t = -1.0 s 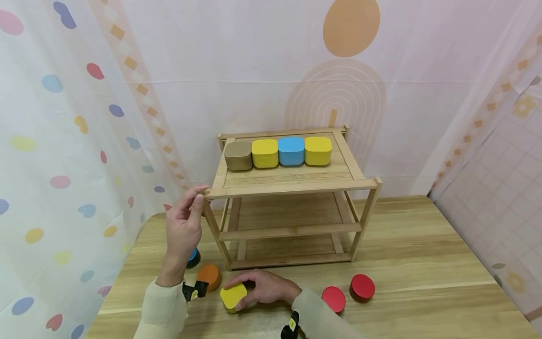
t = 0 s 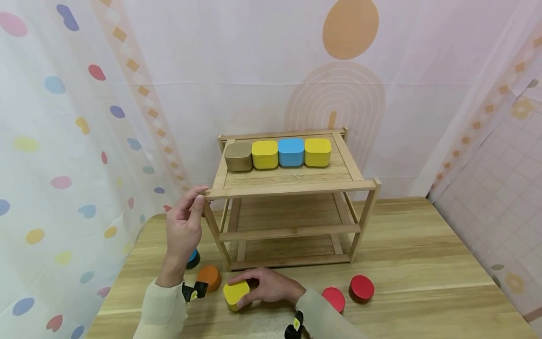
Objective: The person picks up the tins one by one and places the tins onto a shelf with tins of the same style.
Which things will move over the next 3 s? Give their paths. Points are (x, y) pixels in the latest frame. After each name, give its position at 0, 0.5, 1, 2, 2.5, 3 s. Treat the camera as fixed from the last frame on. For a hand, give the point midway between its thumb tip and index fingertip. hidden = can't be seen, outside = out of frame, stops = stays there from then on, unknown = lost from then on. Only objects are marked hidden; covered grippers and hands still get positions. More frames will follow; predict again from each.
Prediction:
yellow square tin: (237, 295) (241, 290) (246, 285) (244, 269) (251, 247) (280, 203)
right hand: (221, 291) (226, 287) (230, 282) (229, 268) (235, 246) (265, 203)

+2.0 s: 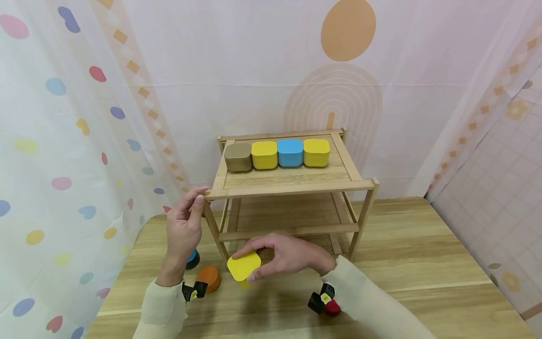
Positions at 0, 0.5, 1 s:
yellow square tin: (244, 268) (251, 246) (279, 202)
right hand: (229, 267) (235, 246) (264, 202)

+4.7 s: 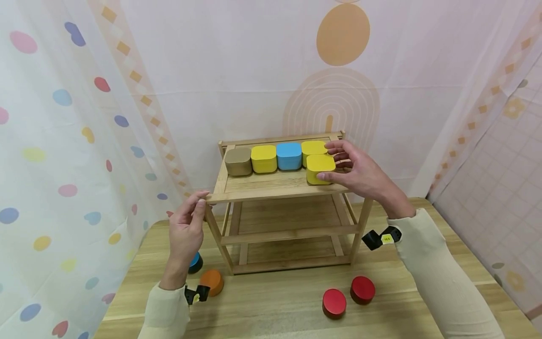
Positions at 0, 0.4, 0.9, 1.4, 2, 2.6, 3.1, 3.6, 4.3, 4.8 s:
right hand: (310, 162) (311, 162) (315, 166) (326, 183) (335, 233) (343, 264) (347, 276) (350, 284) stops

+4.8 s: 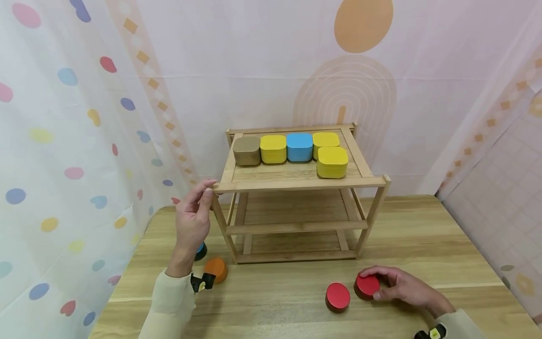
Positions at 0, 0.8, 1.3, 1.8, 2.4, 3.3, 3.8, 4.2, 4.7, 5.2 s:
red round tin: (367, 286) (367, 285) (366, 284) (365, 284) (365, 283) (366, 279) (366, 274) (366, 266) (357, 254) (341, 237)
right hand: (354, 283) (353, 282) (353, 281) (352, 280) (352, 277) (352, 273) (352, 269) (352, 261) (343, 251) (328, 234)

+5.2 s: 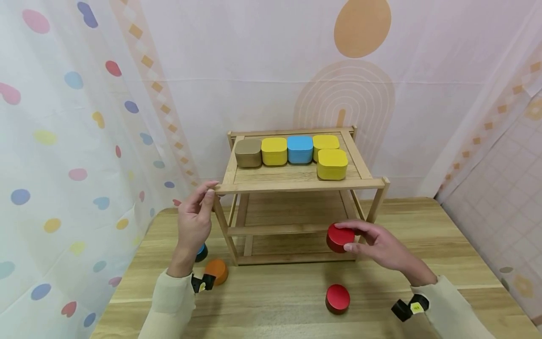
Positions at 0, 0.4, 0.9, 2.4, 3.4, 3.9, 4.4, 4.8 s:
red round tin: (340, 237) (335, 218) (328, 210) stops
right hand: (328, 235) (320, 217) (313, 208) (314, 207) (318, 207) (325, 216) (328, 241) (326, 254)

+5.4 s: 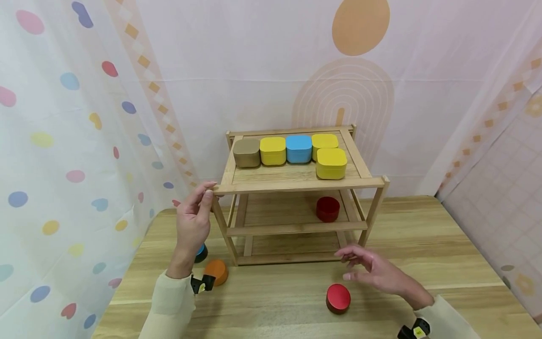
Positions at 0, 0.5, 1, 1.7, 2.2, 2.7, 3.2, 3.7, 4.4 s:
red round tin: (338, 299) (338, 299) (338, 299) (339, 299) (338, 299) (338, 299) (338, 299) (336, 297) (328, 276)
right hand: (327, 265) (325, 278) (325, 289) (327, 299) (326, 299) (326, 299) (325, 300) (323, 298) (316, 274)

